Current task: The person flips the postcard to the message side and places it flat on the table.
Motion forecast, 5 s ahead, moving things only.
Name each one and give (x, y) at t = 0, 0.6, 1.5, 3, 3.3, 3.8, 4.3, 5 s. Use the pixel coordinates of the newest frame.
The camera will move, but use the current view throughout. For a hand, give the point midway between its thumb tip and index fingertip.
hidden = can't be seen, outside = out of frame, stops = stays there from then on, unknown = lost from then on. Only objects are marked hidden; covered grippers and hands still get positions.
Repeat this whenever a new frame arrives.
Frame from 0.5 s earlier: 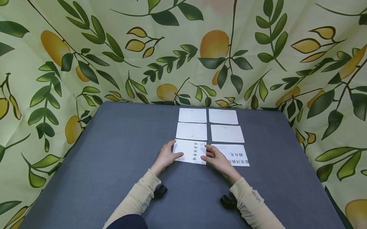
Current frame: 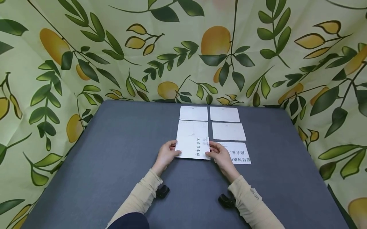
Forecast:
white postcard with a column of calligraphy: (193, 148) (194, 143) (196, 139) (191, 148) stops
left hand: (180, 148) (179, 142) (180, 140) (179, 147) (179, 147) (179, 147) (185, 142) (216, 146)
right hand: (210, 148) (213, 141) (217, 137) (207, 150) (208, 150) (208, 150) (209, 149) (240, 143)

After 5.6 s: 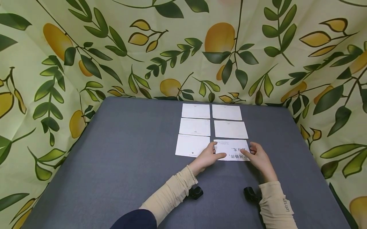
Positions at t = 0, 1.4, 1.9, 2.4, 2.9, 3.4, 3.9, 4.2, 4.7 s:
white postcard with two rows of large characters: (232, 150) (232, 145) (232, 143) (234, 142) (238, 143) (236, 147) (234, 149) stops
left hand: (224, 149) (217, 143) (216, 139) (217, 138) (222, 142) (223, 147) stops
right hand: (250, 148) (252, 148) (253, 144) (258, 143) (260, 144) (255, 149) (253, 151) stops

